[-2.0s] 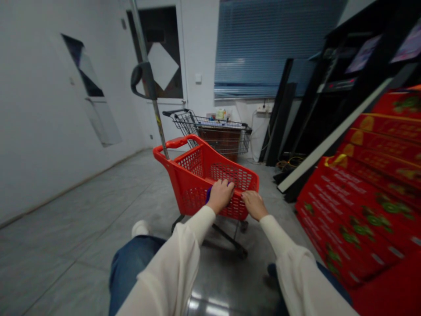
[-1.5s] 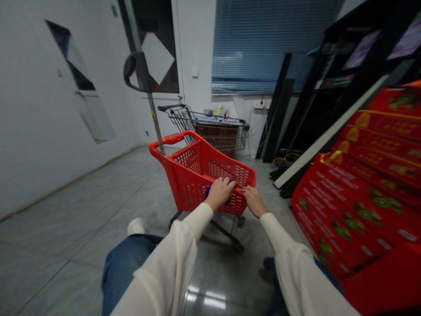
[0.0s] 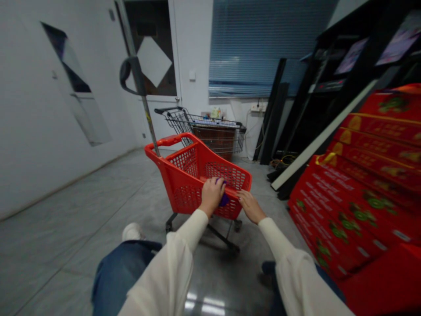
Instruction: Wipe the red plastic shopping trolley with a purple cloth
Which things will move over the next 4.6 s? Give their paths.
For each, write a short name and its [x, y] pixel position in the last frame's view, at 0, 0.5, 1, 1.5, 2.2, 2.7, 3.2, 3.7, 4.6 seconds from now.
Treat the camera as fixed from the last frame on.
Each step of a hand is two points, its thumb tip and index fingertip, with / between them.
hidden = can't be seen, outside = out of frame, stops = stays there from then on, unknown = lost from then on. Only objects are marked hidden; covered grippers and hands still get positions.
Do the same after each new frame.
red plastic shopping trolley: [199, 181] [199, 179] [197, 176] [197, 177] [196, 177] [198, 179] [201, 180] [209, 181] [214, 178]
purple cloth: [222, 196] [217, 196] [214, 201] [207, 199] [198, 198] [193, 198] [192, 202] [181, 205] [185, 208]
left hand: [225, 186]/[224, 182] [221, 185]/[218, 183] [219, 195]/[218, 192] [210, 196]/[210, 190] [204, 188]/[203, 184] [197, 188]/[196, 183] [195, 190]/[195, 186] [189, 192]/[188, 187] [204, 194]/[203, 190]
right hand: [239, 197]/[233, 195] [237, 196]/[233, 196] [224, 197]/[224, 200] [219, 197]/[218, 201] [217, 200]/[216, 201] [213, 202]/[213, 202] [212, 203]/[215, 205] [207, 206]/[211, 208] [215, 202]/[215, 206]

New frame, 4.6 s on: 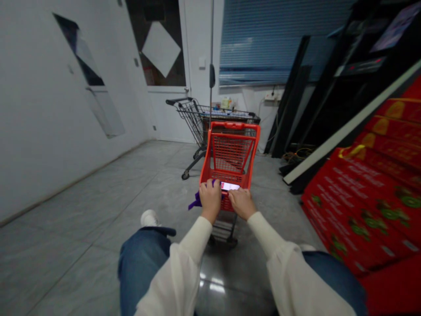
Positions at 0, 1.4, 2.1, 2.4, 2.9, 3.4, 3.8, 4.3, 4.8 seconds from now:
red plastic shopping trolley: [228, 169] [225, 170] [228, 172] [229, 171] [233, 174] [235, 174] [237, 175] stops
purple cloth: [200, 197] [204, 200] [203, 190] [217, 195] [211, 195] [205, 192] [209, 195] stops
left hand: [218, 185]/[216, 182] [219, 187]/[218, 184] [205, 183]/[203, 179] [220, 187]/[216, 184] [215, 186]/[211, 183] [212, 183]/[208, 181] [214, 185]/[210, 182] [211, 187]/[208, 180] [212, 194]/[210, 186]
right hand: [229, 193]/[229, 197] [228, 193]/[229, 197] [229, 193]/[229, 194] [227, 191]/[226, 194] [228, 196]/[227, 198] [228, 191]/[224, 189] [228, 192]/[226, 191] [225, 192]/[224, 192] [223, 193]/[222, 192]

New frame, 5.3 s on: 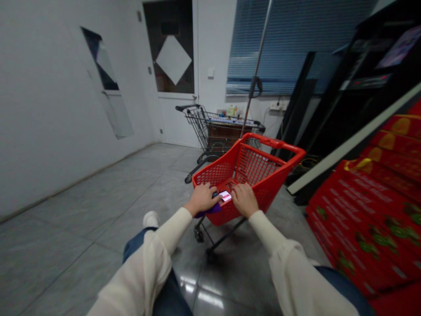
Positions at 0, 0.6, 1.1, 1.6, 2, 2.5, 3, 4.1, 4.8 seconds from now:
red plastic shopping trolley: [245, 183] [243, 181] [246, 184] [249, 185] [250, 185] [252, 187] [253, 187] [248, 190] [246, 189]
purple cloth: [212, 205] [207, 197] [186, 193] [190, 198] [198, 194] [193, 194] [189, 190] [202, 185] [213, 183]
left hand: [222, 198]/[215, 194] [217, 192]/[212, 190] [206, 187]/[204, 186] [208, 184]/[203, 182] [209, 188]/[205, 183] [210, 186]/[208, 184] [208, 183]/[205, 182] [217, 179]/[213, 177] [218, 179]/[216, 176]
right hand: [232, 191]/[232, 192] [231, 189]/[233, 191] [220, 190]/[222, 193] [230, 186]/[231, 189] [231, 187]/[232, 191] [229, 187]/[230, 191] [240, 185]/[241, 188] [225, 185]/[226, 189] [245, 183]/[246, 188]

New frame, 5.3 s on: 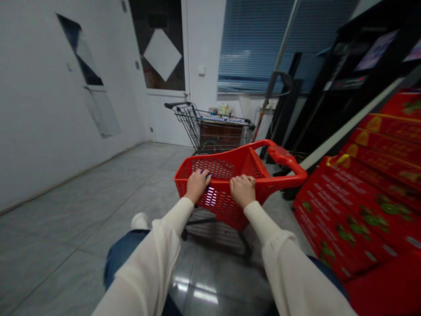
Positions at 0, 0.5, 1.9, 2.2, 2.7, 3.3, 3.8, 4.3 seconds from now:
purple cloth: [205, 179] [206, 177] [221, 185] [218, 181] [214, 177] [216, 178] [229, 179] [228, 175]
left hand: [211, 176]/[209, 173] [211, 174]/[209, 172] [227, 175]/[226, 172] [222, 172]/[221, 170] [219, 172]/[218, 170] [223, 173]/[223, 171] [231, 173]/[232, 171] [229, 172]/[230, 170]
right hand: [232, 180]/[233, 185] [230, 180]/[231, 184] [235, 180]/[237, 182] [232, 178]/[233, 180] [250, 181]/[250, 181] [265, 179]/[264, 184] [247, 182]/[248, 181] [244, 185]/[239, 177]

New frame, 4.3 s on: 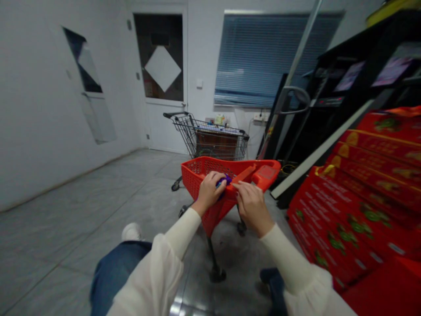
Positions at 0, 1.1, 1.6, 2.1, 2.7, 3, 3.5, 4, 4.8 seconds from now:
red plastic shopping trolley: [224, 190] [227, 188] [231, 188] [234, 187] [230, 187] stops
purple cloth: [222, 183] [210, 182] [211, 177] [214, 180] [195, 186] [196, 186] [195, 185] [204, 177] [202, 183]
left hand: [224, 180]/[225, 178] [209, 180]/[210, 178] [211, 173]/[213, 171] [216, 174]/[218, 172] [219, 177]/[218, 174] [222, 176]/[220, 173] [220, 170]/[218, 167] [225, 171]/[223, 168] [226, 172]/[224, 168]
right hand: [237, 193]/[233, 185] [241, 189]/[235, 183] [239, 185]/[234, 182] [248, 179]/[249, 172] [238, 178]/[237, 171] [238, 178]/[236, 170] [236, 180]/[236, 172] [236, 182]/[235, 172] [246, 186]/[243, 180]

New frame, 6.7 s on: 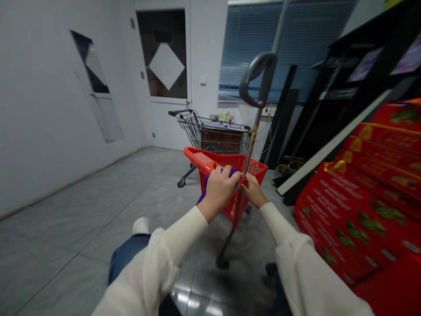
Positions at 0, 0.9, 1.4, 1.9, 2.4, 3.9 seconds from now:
purple cloth: [214, 180] [194, 181] [188, 186] [186, 186] [187, 185] [195, 185]
left hand: [234, 178]/[233, 173] [207, 184]/[211, 179] [202, 187]/[208, 183] [197, 186]/[202, 181] [204, 183]/[208, 178] [211, 179]/[211, 176]

